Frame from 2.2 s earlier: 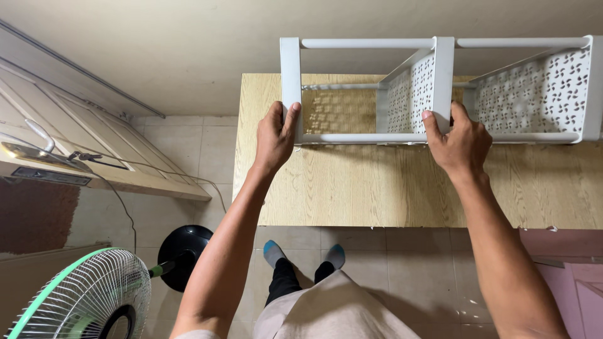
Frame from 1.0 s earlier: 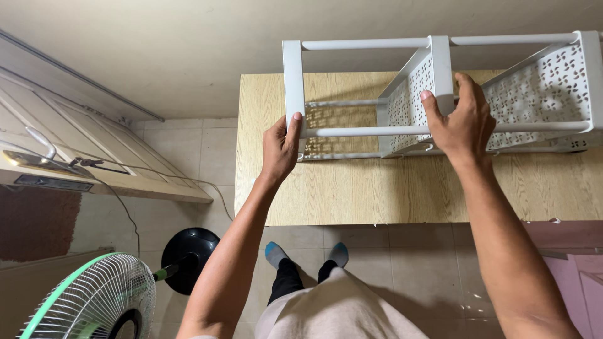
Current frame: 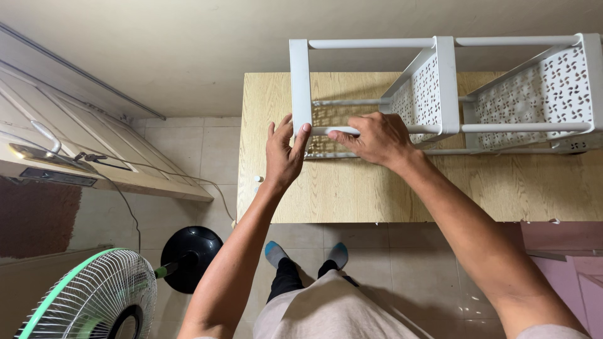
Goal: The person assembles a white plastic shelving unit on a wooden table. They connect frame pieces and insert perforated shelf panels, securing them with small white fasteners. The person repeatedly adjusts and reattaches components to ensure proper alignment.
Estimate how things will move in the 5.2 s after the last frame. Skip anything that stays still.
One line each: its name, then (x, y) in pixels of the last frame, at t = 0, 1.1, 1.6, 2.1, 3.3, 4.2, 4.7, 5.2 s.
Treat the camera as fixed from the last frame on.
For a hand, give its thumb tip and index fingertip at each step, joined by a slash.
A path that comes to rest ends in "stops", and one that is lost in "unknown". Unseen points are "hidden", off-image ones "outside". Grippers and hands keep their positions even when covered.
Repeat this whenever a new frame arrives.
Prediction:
left hand: (307, 127)/(309, 127) (307, 125)/(310, 135) (307, 125)/(310, 131) (318, 131)/(312, 129) (316, 131)/(312, 131) (318, 134)/(315, 132) stops
right hand: (333, 139)/(356, 141) (331, 140)/(362, 145) (329, 140)/(357, 143) (325, 139)/(343, 138) (321, 140)/(344, 140) (315, 144)/(340, 142) (318, 144)/(341, 136) (333, 144)/(353, 128)

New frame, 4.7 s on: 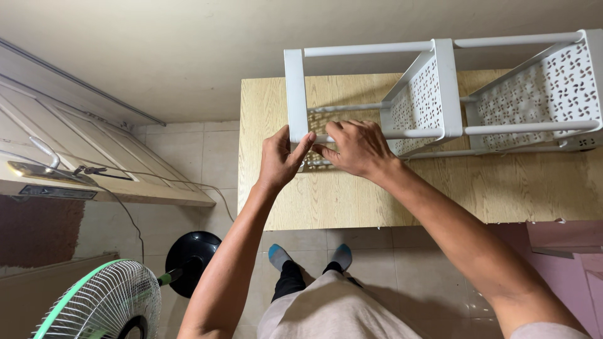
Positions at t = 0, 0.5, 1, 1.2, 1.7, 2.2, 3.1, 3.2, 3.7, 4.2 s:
right hand: (314, 148)/(336, 139) (328, 148)/(347, 131) (514, 153)/(559, 157) (548, 147)/outside (504, 131)/(531, 113) (460, 131)/(448, 101) (466, 118)/(440, 92) (466, 119)/(440, 92) (418, 144)/(427, 99) (380, 148)/(382, 123)

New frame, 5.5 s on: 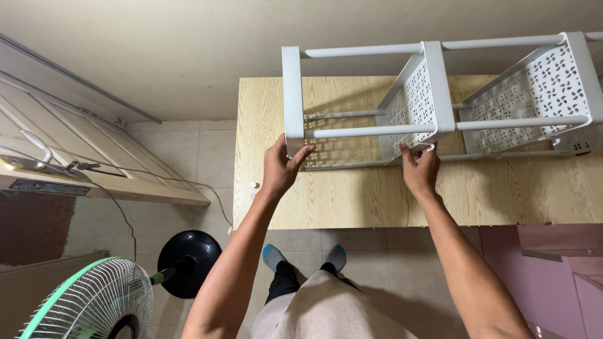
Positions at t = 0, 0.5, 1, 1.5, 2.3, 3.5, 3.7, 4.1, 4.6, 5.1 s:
white plastic shelving unit: (464, 99) (464, 95) (464, 98) (462, 100) (462, 99) (460, 110) (463, 114) (458, 115) (455, 120) (455, 120)
white perforated shelf tray: (293, 103) (290, 103) (291, 103) (290, 105) (290, 105) (290, 120) (294, 121) (298, 121) (302, 127) (303, 127)
left hand: (312, 148)/(307, 141) (306, 146)/(304, 138) (306, 148)/(303, 141) (305, 152)/(303, 147) (305, 154)/(298, 142) (300, 117)/(293, 112) (303, 111)/(297, 104) (311, 113)/(296, 103) (312, 125)/(294, 100) (317, 135)/(288, 109)
right hand: (401, 145)/(414, 148) (405, 142)/(421, 137) (402, 145)/(415, 144) (395, 152)/(410, 152) (393, 154)/(406, 148) (408, 139)/(420, 141) (410, 138)/(424, 141) (410, 131)/(426, 140) (407, 127)/(421, 137) (406, 126)/(422, 129)

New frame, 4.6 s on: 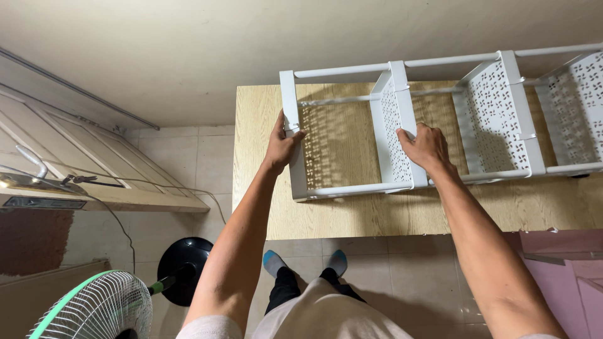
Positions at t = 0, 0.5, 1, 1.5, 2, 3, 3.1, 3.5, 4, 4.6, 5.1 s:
white perforated shelf tray: (294, 135) (294, 135) (294, 133) (293, 133) (289, 134) (285, 135) (285, 133) (281, 124) (268, 126) (269, 133) (268, 134)
small white hook clip: (294, 127) (294, 127) (292, 127) (291, 127) (287, 128) (297, 125) (297, 123) (298, 116) (298, 111) (299, 121) (297, 124)
left hand: (303, 133)/(285, 108) (309, 143)/(280, 117) (313, 181)/(305, 168) (309, 181)/(306, 177) (304, 180)/(303, 178) (311, 180)/(301, 170) (311, 182)/(300, 170) (291, 183)/(275, 165) (246, 179)/(235, 170) (233, 169)/(233, 160) (233, 168)/(232, 159)
right hand: (400, 132)/(414, 142) (399, 132)/(415, 134) (326, 182)/(339, 172) (322, 198)/(346, 196) (322, 196)/(348, 196) (289, 165)/(303, 156) (290, 163)/(303, 155) (292, 156)/(302, 147) (292, 147)/(292, 142) (298, 153)/(299, 149) (299, 154)/(301, 148)

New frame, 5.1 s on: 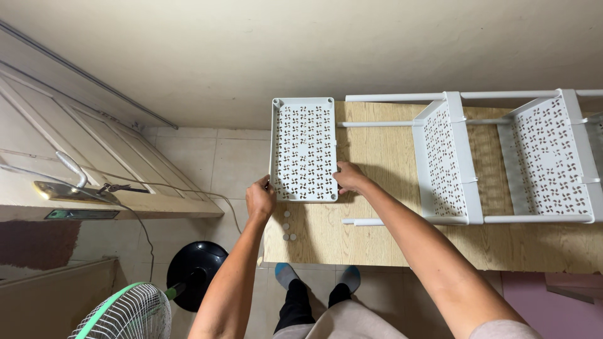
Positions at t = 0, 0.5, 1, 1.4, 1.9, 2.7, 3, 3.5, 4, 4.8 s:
left hand: (269, 185)/(267, 175) (268, 187)/(266, 175) (268, 186)/(265, 175) (268, 187)/(264, 176) (275, 191)/(262, 176) (333, 188)/(319, 171) (328, 185)/(308, 161) (332, 182)/(316, 156) (330, 186)/(315, 158) unknown
right hand: (334, 174)/(335, 167) (336, 177)/(337, 162) (334, 180)/(338, 161) (334, 181)/(338, 162) (336, 179)/(340, 159) (347, 164)/(349, 159) (337, 155)/(342, 150) (329, 156)/(338, 152) (322, 154)/(336, 133) (330, 149)/(334, 154)

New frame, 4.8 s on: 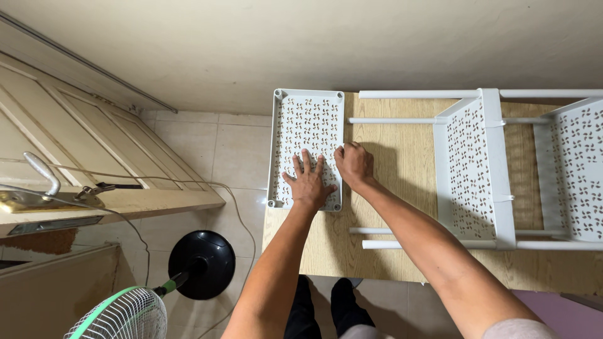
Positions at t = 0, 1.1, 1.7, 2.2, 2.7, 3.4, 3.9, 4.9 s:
small white hook clip: hidden (335, 191) (312, 231) hidden hidden hidden (308, 241) (308, 241)
right hand: (339, 148)/(343, 153) (329, 193)/(335, 193) (313, 238)/(316, 235) (313, 239)/(313, 231) (309, 241)/(307, 227) (322, 256)/(321, 231) (379, 231)/(399, 198) (415, 233)/(432, 227)

